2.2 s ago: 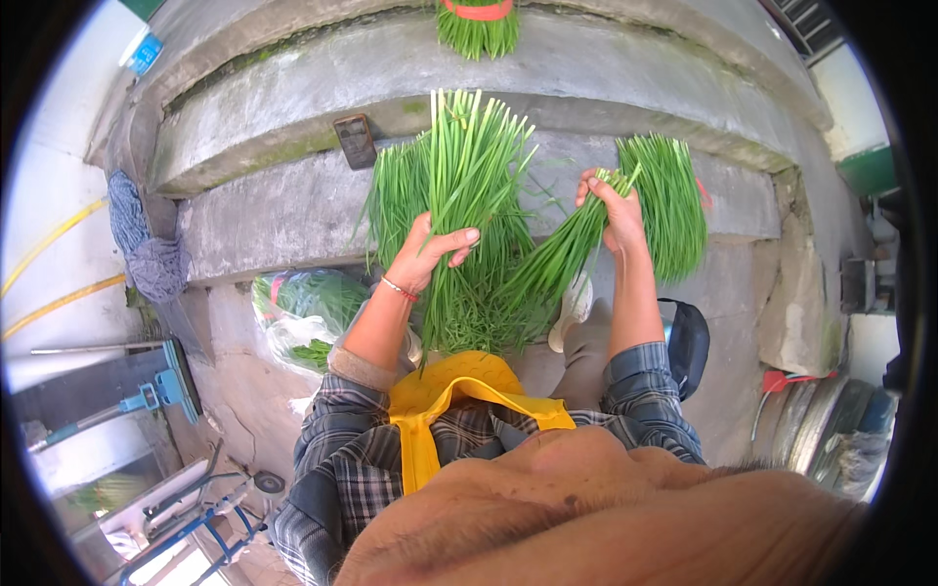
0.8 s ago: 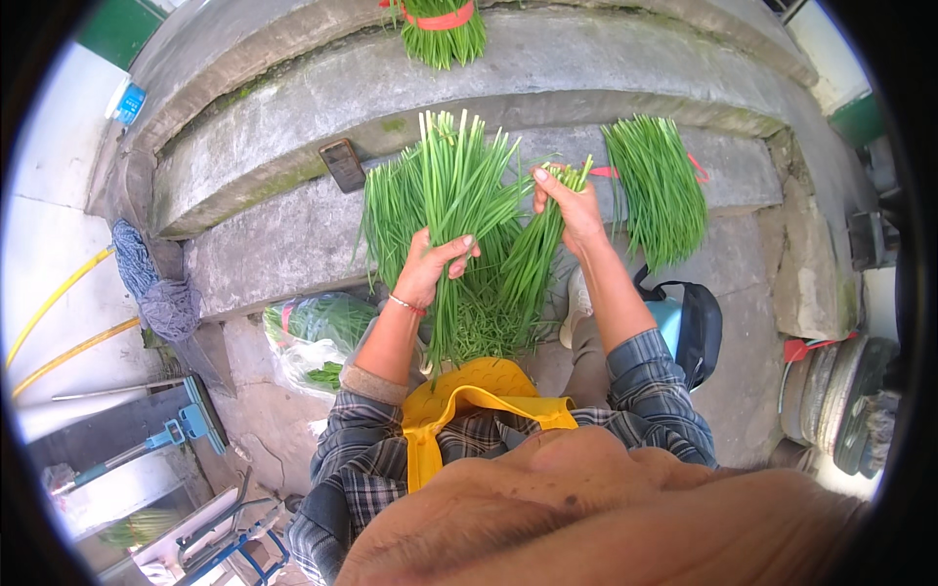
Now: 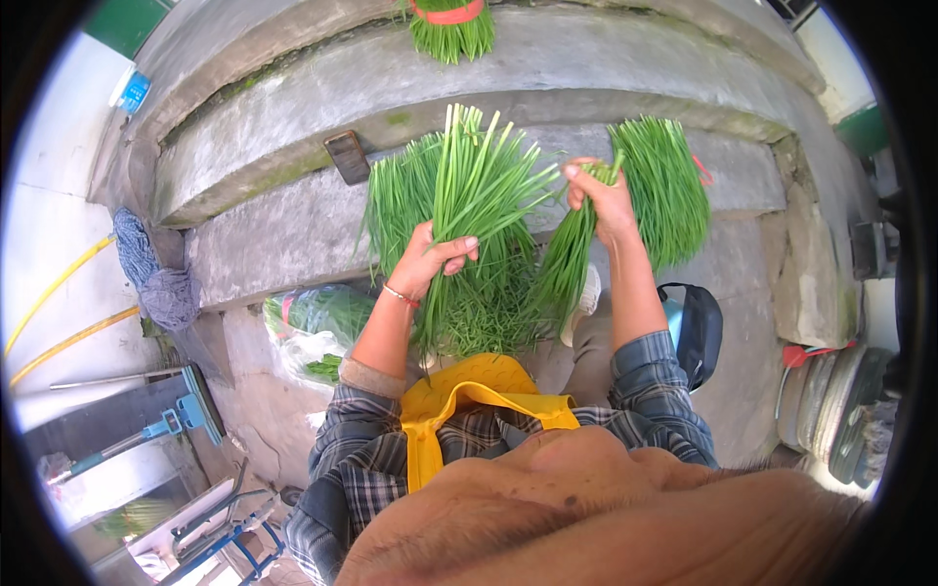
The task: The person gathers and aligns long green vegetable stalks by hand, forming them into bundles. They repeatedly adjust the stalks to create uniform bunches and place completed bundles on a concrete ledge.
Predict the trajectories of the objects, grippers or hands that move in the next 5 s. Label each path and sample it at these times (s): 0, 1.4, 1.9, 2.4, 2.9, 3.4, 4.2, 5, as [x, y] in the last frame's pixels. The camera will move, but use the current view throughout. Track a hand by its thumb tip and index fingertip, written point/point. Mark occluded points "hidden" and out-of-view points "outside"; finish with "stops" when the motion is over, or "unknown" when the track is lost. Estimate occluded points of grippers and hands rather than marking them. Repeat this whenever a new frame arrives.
fanned bunch of green chives: [463, 214] [454, 210] [479, 229] [460, 219] [436, 226] [388, 216] [448, 217] [452, 212]
aligned bunch of green chives: [572, 246] [534, 250] [539, 248] [537, 232] [539, 239] [560, 239] [534, 234] [525, 253]
left hand: [476, 241]/[474, 236] [466, 222]/[471, 222] [491, 242]/[498, 230] [473, 225]/[482, 210] [446, 212]/[445, 189] [395, 201]/[394, 186] [467, 229]/[471, 215] [475, 230]/[477, 227]
right hand: [569, 166]/[568, 163] [541, 174]/[532, 158] [553, 174]/[537, 156] [565, 176]/[556, 171] [595, 182]/[580, 180] [608, 165]/[596, 159] [572, 161]/[565, 159] [510, 210]/[512, 204]

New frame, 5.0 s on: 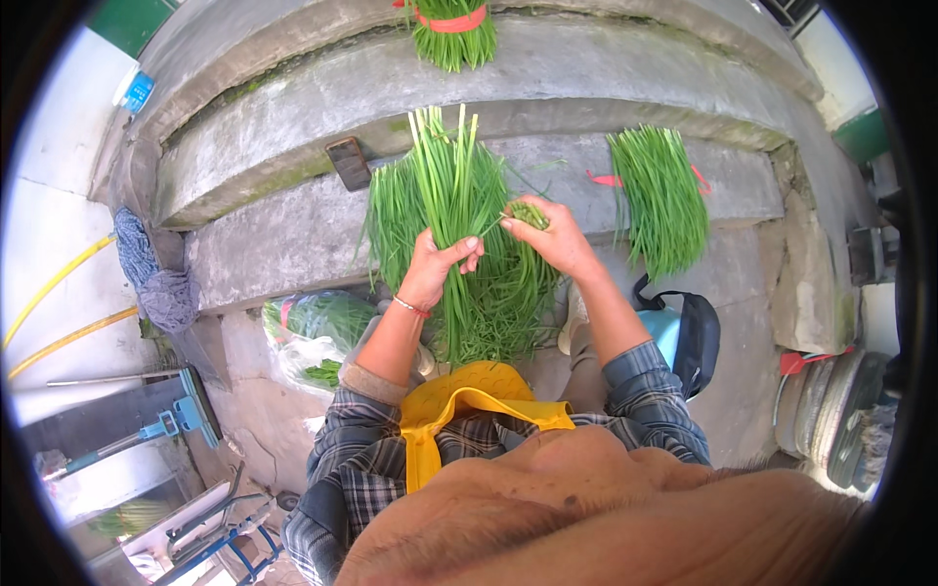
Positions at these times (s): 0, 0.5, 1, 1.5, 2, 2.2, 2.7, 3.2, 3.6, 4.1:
fanned bunch of green chives: [453, 220] [462, 225] [439, 219] [438, 223] [446, 225] [442, 223] [442, 221] [451, 226] [428, 228] [431, 223]
aligned bunch of green chives: [525, 261] [554, 262] [558, 250] [553, 249] [557, 255] [548, 248] [547, 259] [535, 251] [564, 238] [572, 242]
left hand: [476, 238]/[477, 235] [478, 250]/[479, 250] [456, 233]/[457, 233] [454, 235]/[456, 228] [461, 241]/[462, 233] [456, 234]/[457, 228] [450, 233]/[453, 232] [471, 234]/[473, 232] [448, 220]/[449, 218] [451, 222]/[452, 220]
right hand: [510, 218]/[512, 212] [533, 188]/[536, 191] [561, 175]/[561, 174] [543, 182]/[542, 165] [543, 184]/[543, 191] [566, 170]/[564, 176] [543, 183]/[539, 173] [566, 168]/[561, 170] [655, 164]/[643, 161] [635, 165]/[626, 163]

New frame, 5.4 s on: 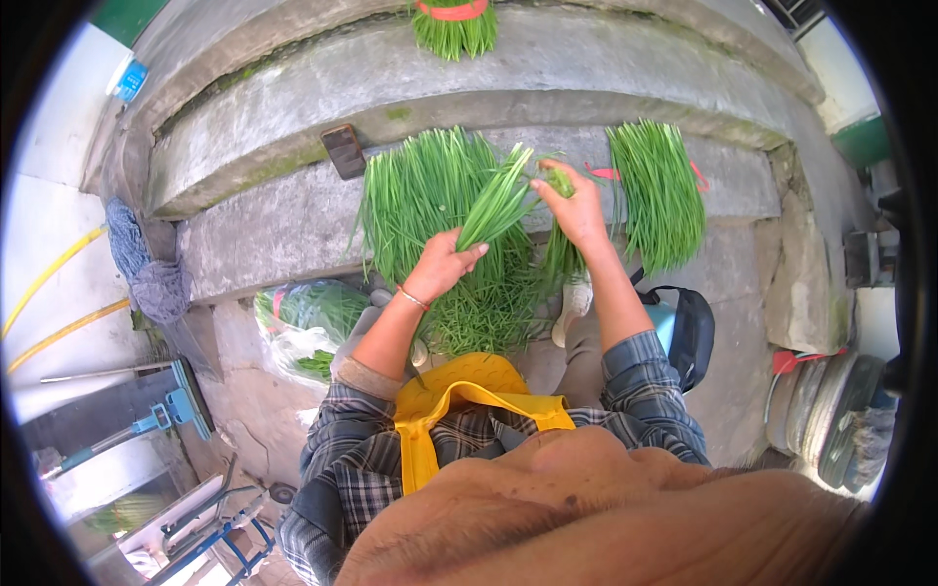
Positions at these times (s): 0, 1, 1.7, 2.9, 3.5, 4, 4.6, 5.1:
fanned bunch of green chives: [484, 223] [465, 226] [465, 237] [464, 225] [481, 246] [471, 219] [471, 216] [474, 224]
aligned bunch of green chives: [563, 234] [540, 243] [542, 253] [568, 264] [544, 250] [547, 240] [540, 242] [537, 244]
left hand: [486, 248]/[480, 250] [472, 229]/[485, 239] [476, 225]/[489, 227] [468, 224]/[489, 235] [478, 233]/[506, 246] [475, 227]/[481, 225] [475, 223]/[483, 221] [478, 222]/[491, 229]
right hand: [537, 179]/[545, 172] [543, 178]/[538, 163] [588, 197]/[572, 195] [524, 224]/[519, 207] [544, 172]/[543, 168] [566, 162]/[563, 160] [547, 176]/[545, 167] [554, 167]/[538, 164]

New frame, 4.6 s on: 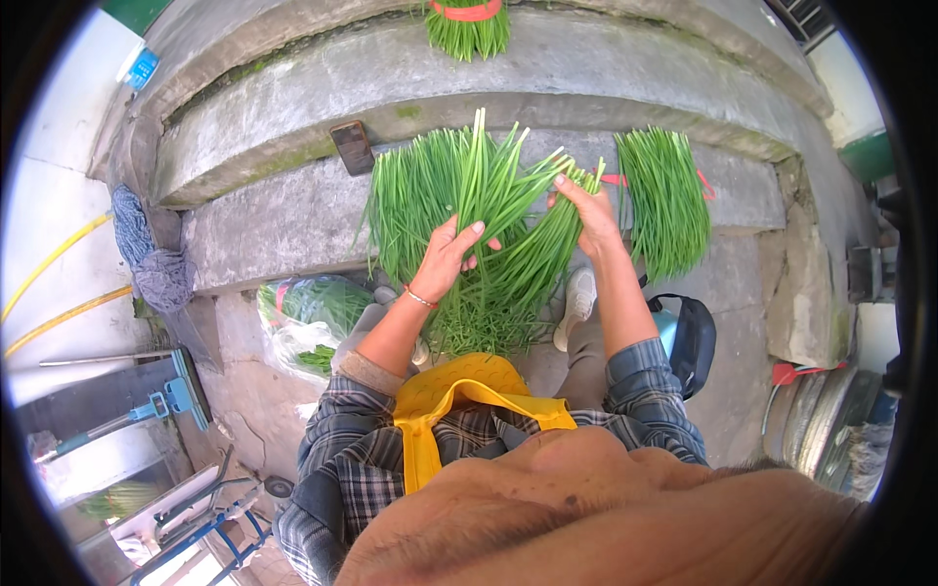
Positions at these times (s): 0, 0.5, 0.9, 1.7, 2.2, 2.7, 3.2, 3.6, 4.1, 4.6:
fanned bunch of green chives: [478, 217] [481, 225] [484, 241] [470, 236] [440, 232] [491, 241] [490, 250] [483, 236] [474, 241] [496, 260]
aligned bunch of green chives: [545, 245] [543, 247] [542, 249] [532, 240] [556, 251] [548, 265] [552, 262] [552, 274] [551, 261] [539, 262]
left hand: [481, 223]/[489, 222] [484, 223]/[497, 231] [496, 243]/[504, 250] [466, 215]/[482, 209] [425, 199]/[442, 204] [489, 234]/[508, 242] [498, 238]/[513, 242] [488, 233]/[494, 243] [477, 228]/[484, 243] [495, 251]/[502, 274]
right hand: [554, 179]/[552, 170] [561, 170]/[546, 167] [552, 182]/[543, 158] [568, 183]/[559, 175] [596, 167]/[593, 164] [529, 196]/[524, 188] [528, 200]/[533, 207] [531, 207]/[531, 211] [542, 192]/[540, 193] [540, 207]/[531, 198]

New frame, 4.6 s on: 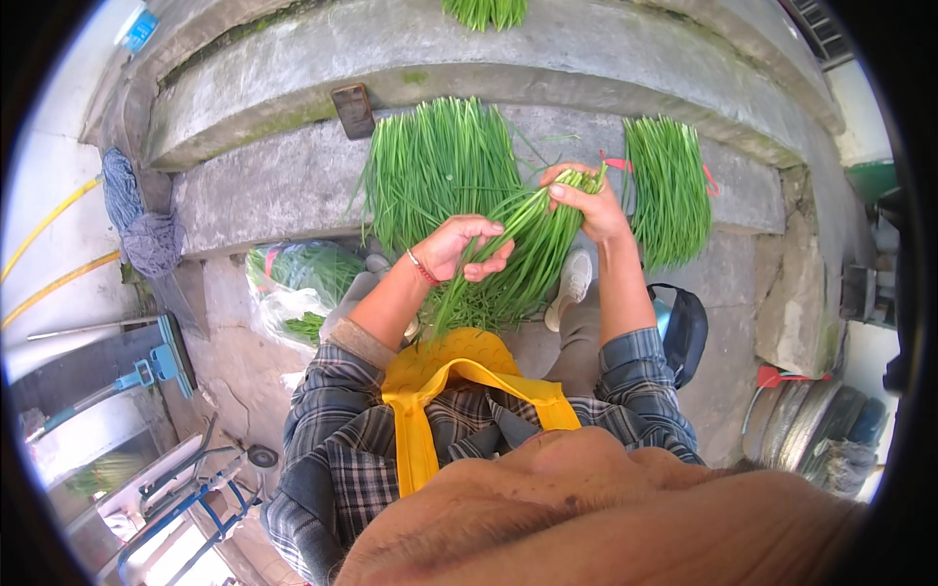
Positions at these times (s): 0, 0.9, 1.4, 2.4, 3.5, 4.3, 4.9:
aligned bunch of green chives: [542, 240] [535, 233] [541, 239] [579, 199] [550, 222] [545, 197] [684, 187]
left hand: [498, 225]/[503, 249] [520, 215]/[513, 209] [476, 194]/[482, 188] [477, 242]/[478, 256] [550, 251]/[502, 151] [562, 234]/[538, 180] [490, 224]/[464, 177]
right hand: [548, 184]/[539, 174] [529, 173]/[532, 172] [520, 202]/[522, 194] [667, 150]/[659, 146] [549, 183]/[552, 167] [532, 182]/[551, 154] [681, 149]/[702, 136]

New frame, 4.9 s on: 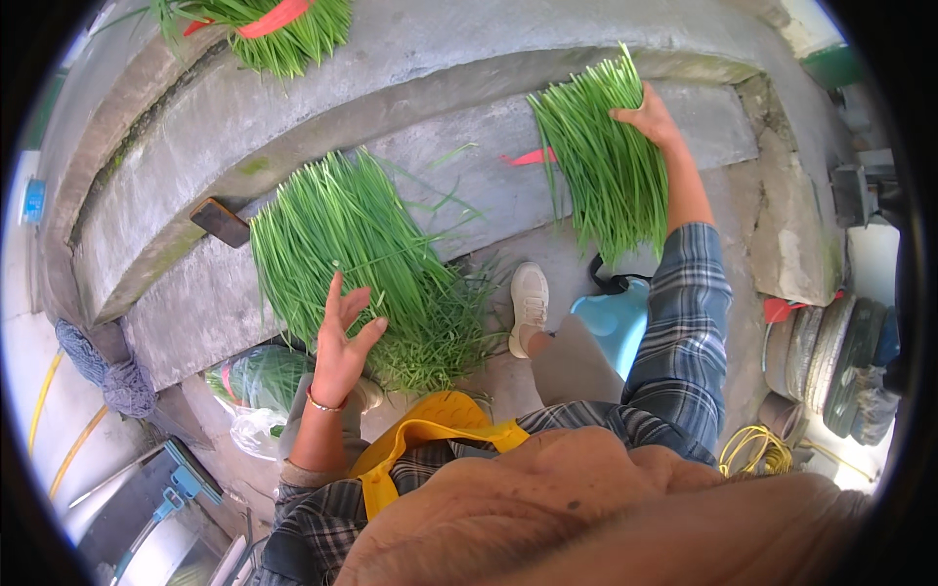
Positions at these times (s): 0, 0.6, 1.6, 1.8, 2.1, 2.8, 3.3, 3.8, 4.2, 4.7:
aligned bunch of green chives: [627, 154] [604, 155] hidden hidden hidden hidden hidden hidden hidden hidden
thick bunch of green chives: hidden hidden hidden hidden hidden [391, 217] [385, 227] [376, 228] [347, 203] [371, 237]
left hand: [381, 324]/[338, 274] [391, 340]/[346, 283] [402, 376]/[365, 315] [389, 388]/[348, 326] [379, 393]/[342, 334] [399, 390]/[371, 337] [400, 391]/[372, 340] [404, 386]/[378, 339] [407, 379]/[385, 339] [307, 362]/[265, 310]
right hand: [610, 109]/[632, 80] [592, 98]/[626, 90] [345, 183]/[388, 135] [329, 189]/[363, 150] [330, 194]/[340, 180] [331, 173]/[356, 164] [334, 168]/[344, 160] [324, 154]/[329, 143] [309, 112]/[315, 93] [367, 144]/[377, 91]

